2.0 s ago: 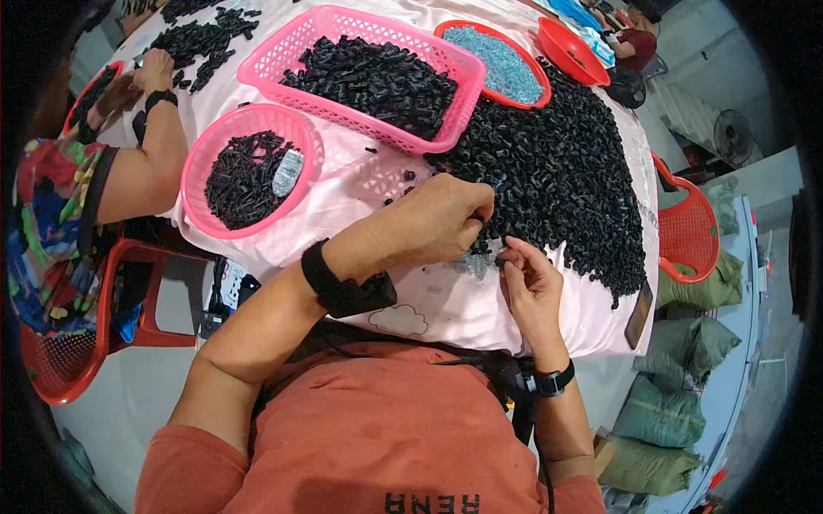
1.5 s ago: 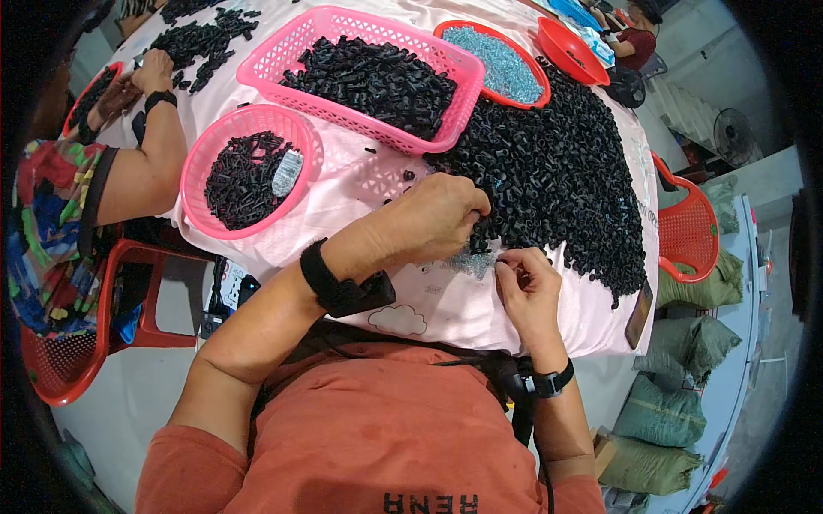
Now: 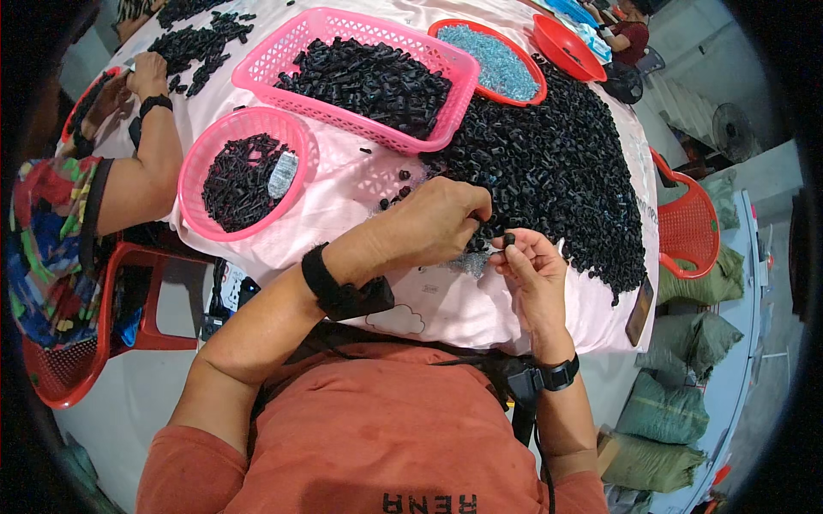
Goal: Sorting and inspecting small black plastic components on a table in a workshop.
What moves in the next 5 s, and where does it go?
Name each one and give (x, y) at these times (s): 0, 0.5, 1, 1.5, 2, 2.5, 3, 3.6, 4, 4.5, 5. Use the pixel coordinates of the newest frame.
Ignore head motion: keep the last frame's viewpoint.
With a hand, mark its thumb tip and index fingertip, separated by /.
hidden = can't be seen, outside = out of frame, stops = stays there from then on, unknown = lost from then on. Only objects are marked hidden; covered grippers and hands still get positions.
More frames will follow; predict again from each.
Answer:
small black plastic cap: (509, 239) (516, 250) (511, 251) (517, 245) (521, 250) (523, 250) (521, 249) (522, 250) (517, 251) (506, 253) (507, 254)
left hand: (473, 222)/(478, 216) (472, 228)/(480, 221) (471, 230)/(475, 223) (471, 226)/(475, 219) (464, 230)/(468, 226) (456, 243)/(461, 241) (455, 262)/(457, 256) (453, 267)/(452, 264) (457, 259)/(469, 252) (491, 239)/(490, 235) (493, 245)/(495, 240)
right hand: (511, 246)/(507, 230) (514, 251)/(516, 240) (510, 254)/(514, 245) (520, 249)/(518, 237) (530, 251)/(524, 242) (529, 252)/(521, 241) (527, 252)/(520, 246) (528, 252)/(521, 245) (522, 253)/(515, 246) (505, 258)/(500, 242) (502, 261)/(506, 245)

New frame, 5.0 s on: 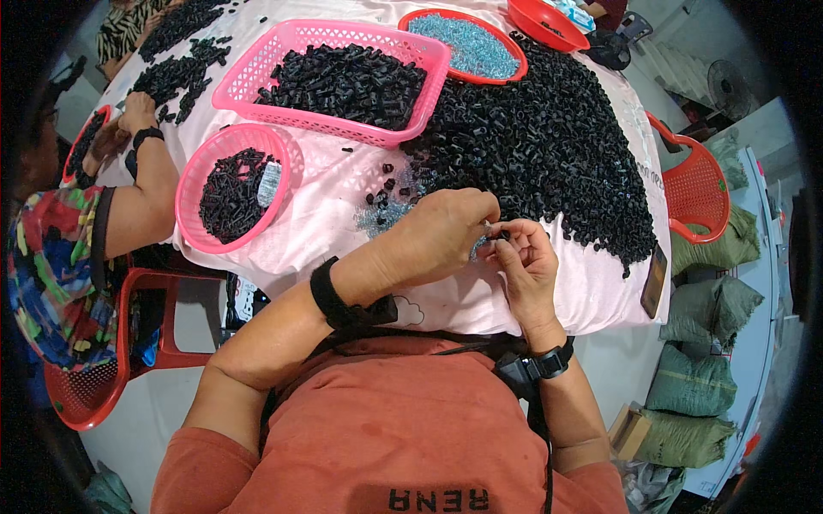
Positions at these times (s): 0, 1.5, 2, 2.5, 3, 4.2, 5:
left hand: (485, 227)/(487, 222) (488, 223)/(489, 221) (487, 239)/(500, 222) (491, 248)/(508, 226) (494, 251)/(504, 235) (459, 201)/(462, 193) (452, 218)/(457, 214)

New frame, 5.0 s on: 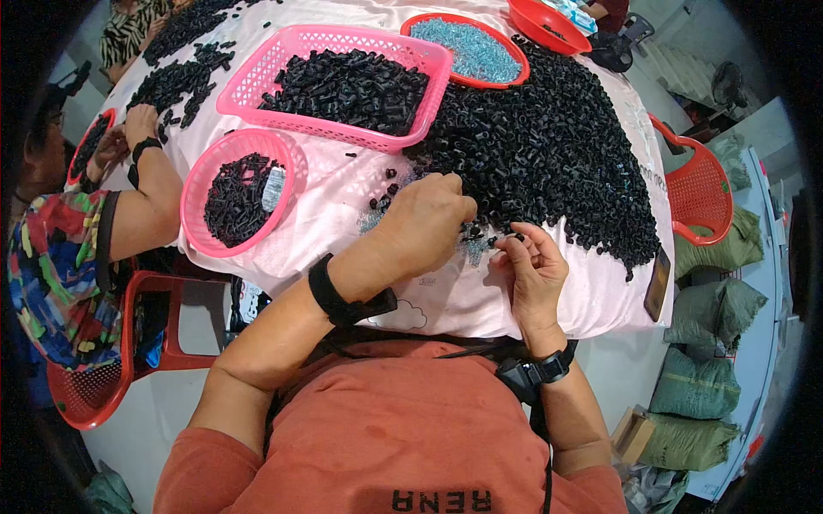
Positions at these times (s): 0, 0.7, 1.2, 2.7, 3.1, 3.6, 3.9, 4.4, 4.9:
small black plastic cap: (518, 236) (514, 237) hidden (524, 214) (526, 219) (523, 209) (534, 208) (517, 209) hidden
left hand: (456, 222)/(460, 219) (451, 251)/(447, 245) (492, 251)/(512, 238) (456, 226)/(464, 221) (464, 239)/(480, 231) (464, 225)/(473, 215) (487, 243)/(484, 239) (484, 215)/(488, 209) (512, 211)/(519, 200)
right hand: (509, 240)/(511, 223) (503, 243)/(508, 225) (501, 245)/(515, 211) (518, 213)/(520, 206) (519, 222)/(521, 214) (519, 216)/(514, 204) (535, 212)/(527, 202) (522, 215)/(512, 205) (512, 222)/(501, 214)

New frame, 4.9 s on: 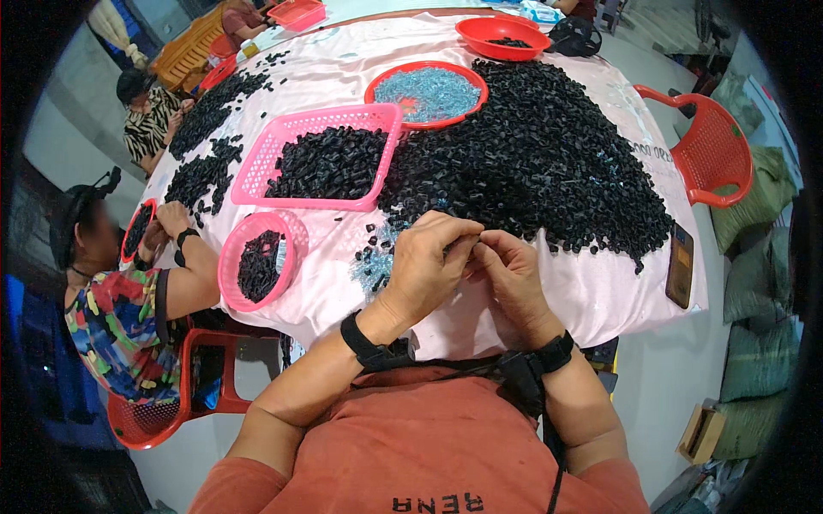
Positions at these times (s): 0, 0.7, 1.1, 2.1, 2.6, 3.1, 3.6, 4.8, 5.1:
left hand: (470, 237)/(475, 225) (471, 245)/(480, 234) (472, 260)/(483, 227) (473, 262)/(483, 227) (470, 239)/(470, 235) (468, 241)/(472, 233) (454, 252)/(453, 247) (468, 266)/(467, 248) (471, 264)/(470, 243)
right hand: (478, 246)/(467, 242) (483, 242)/(469, 240) (481, 246)/(469, 244) (476, 248)/(460, 248) (470, 252)/(456, 253) (470, 252)/(458, 256) (469, 252)/(459, 253) (473, 247)/(460, 256) (477, 249)/(464, 257)

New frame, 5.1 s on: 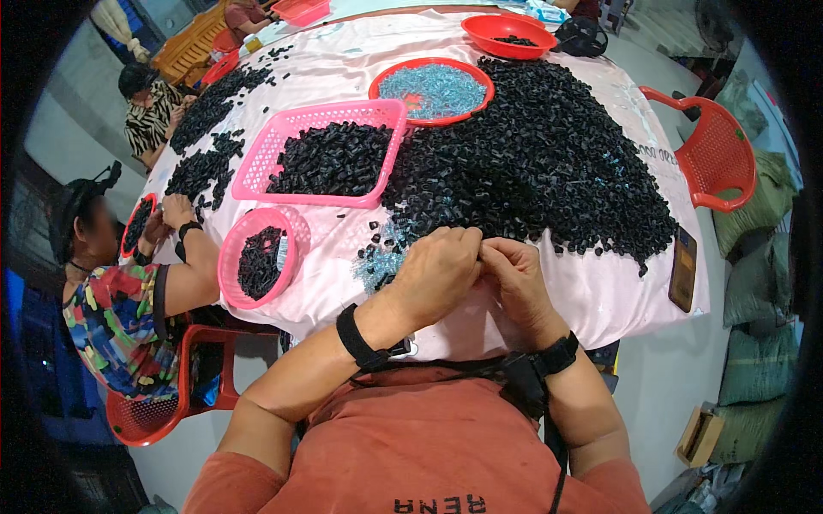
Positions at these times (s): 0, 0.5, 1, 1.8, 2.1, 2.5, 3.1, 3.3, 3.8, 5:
left hand: (476, 263)/(475, 242) (479, 264)/(481, 229) (477, 263)/(480, 231) (480, 261)/(484, 229) (476, 243)/(482, 225) (460, 234)/(464, 228) (461, 242)/(469, 232) (464, 243)/(471, 233) (476, 257)/(483, 237) (443, 206)/(434, 179)
right hand: (482, 248)/(469, 256) (484, 247)/(471, 254) (483, 247)/(471, 253) (484, 247)/(472, 252) (484, 244)/(468, 245) (478, 247)/(465, 246) (479, 246)/(466, 244) (480, 246)/(464, 245) (484, 245)/(472, 245) (509, 227)/(489, 229)

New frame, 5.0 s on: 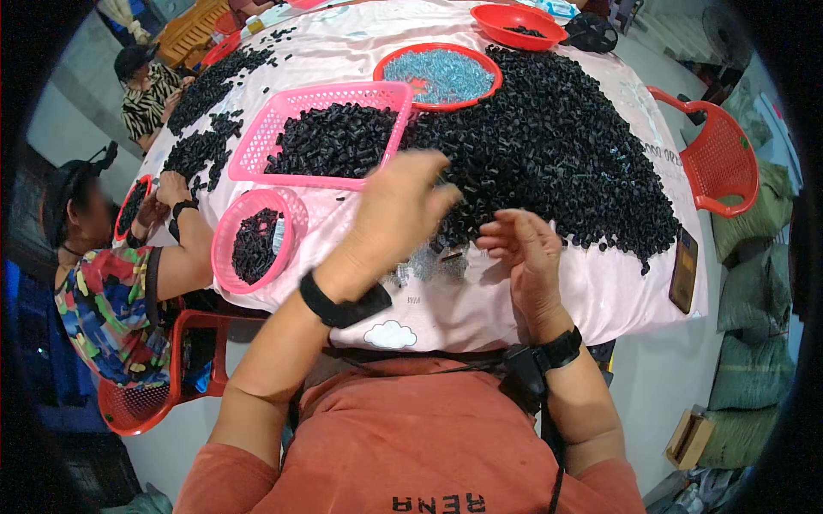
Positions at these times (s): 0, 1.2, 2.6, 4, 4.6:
small black plastic cap: hidden hidden hidden (490, 221) (509, 214)
left hand: (448, 192)/(440, 163) (479, 233)/(482, 223) (485, 253)/(485, 248) (476, 213)/(478, 210) (424, 232)/(432, 229)
right hand: (515, 217)/(495, 217) (529, 213)/(523, 202) (520, 213)/(520, 204) (494, 226)/(488, 217) (507, 217)/(505, 212)

